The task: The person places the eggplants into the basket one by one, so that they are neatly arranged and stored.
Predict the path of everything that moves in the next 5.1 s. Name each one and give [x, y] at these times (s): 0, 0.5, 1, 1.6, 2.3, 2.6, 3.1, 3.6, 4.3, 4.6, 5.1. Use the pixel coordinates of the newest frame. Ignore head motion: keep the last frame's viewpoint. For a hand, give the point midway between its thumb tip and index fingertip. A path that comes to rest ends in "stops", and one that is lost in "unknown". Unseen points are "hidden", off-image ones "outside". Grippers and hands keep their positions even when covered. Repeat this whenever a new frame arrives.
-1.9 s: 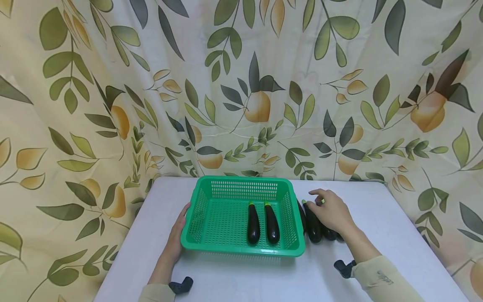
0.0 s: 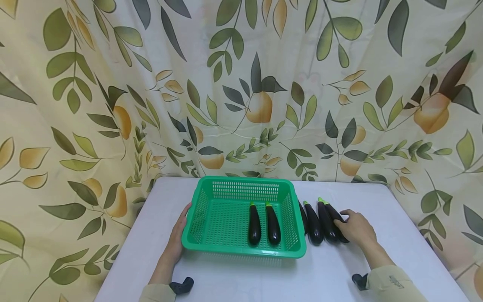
dark purple eggplant: [337, 221] [338, 221] [340, 221] [344, 222] [349, 222] [352, 221] [350, 219] [342, 214] [332, 209] [327, 206] [319, 204]
dark purple eggplant: [326, 221] [326, 221] [330, 222] [333, 222] [341, 227] stops
right hand: [348, 216] [348, 216] [351, 217] [356, 216] [361, 217] [363, 217] [362, 215] [353, 211] [341, 206] [337, 202] [328, 199]

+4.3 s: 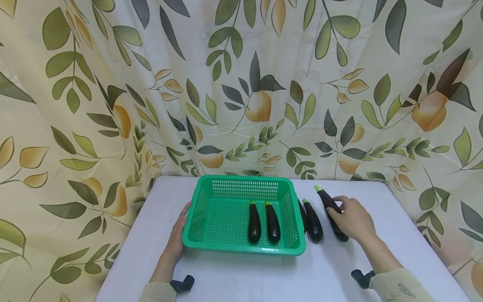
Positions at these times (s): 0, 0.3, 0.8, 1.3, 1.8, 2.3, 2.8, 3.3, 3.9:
dark purple eggplant: [331, 206] [325, 203] [317, 200] [308, 198] [298, 199] [289, 201] [283, 205] [276, 207] [269, 211]
right hand: [340, 204] [336, 200] [327, 197] [317, 196] [307, 197] [297, 199] [290, 201] [283, 203] [276, 207]

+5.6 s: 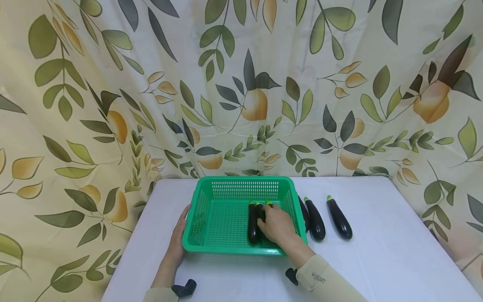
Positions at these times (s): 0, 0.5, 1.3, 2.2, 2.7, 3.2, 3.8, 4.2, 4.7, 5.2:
right hand: [269, 212] [268, 212] [270, 213] [271, 211] [272, 209] [279, 204] [301, 196] [317, 193] [332, 196] [338, 197]

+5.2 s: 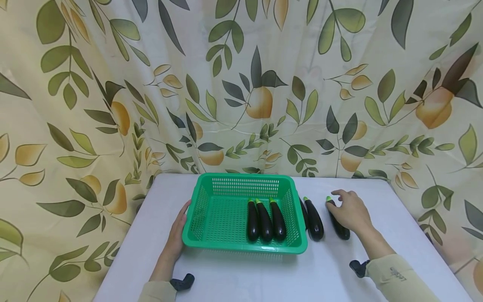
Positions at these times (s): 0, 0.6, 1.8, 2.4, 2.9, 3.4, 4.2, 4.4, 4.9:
dark purple eggplant: [337, 221] [337, 221] [337, 221] [336, 219] [336, 217] [334, 213] [328, 208] [326, 208] [321, 205]
right hand: [338, 198] [344, 204] [345, 211] [344, 212] [344, 211] [342, 208] [336, 202] [334, 201] [328, 197]

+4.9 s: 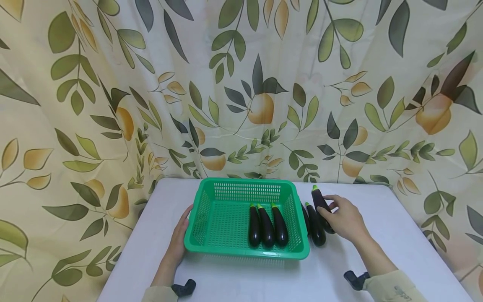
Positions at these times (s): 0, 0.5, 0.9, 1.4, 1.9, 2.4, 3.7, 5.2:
dark purple eggplant: [322, 209] [315, 205] [306, 204] [296, 205] [288, 206] [278, 209] [258, 214] [248, 221]
right hand: [330, 202] [322, 198] [313, 197] [302, 198] [295, 200] [284, 203] [265, 207] [254, 212]

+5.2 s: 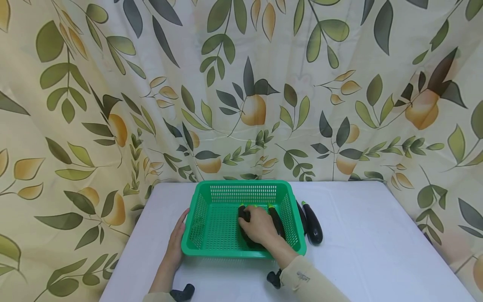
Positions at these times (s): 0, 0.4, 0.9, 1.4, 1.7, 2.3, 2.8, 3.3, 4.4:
right hand: [250, 213] [248, 214] [243, 216] [242, 218] [243, 220] [241, 221] [242, 221] [242, 221] [249, 214]

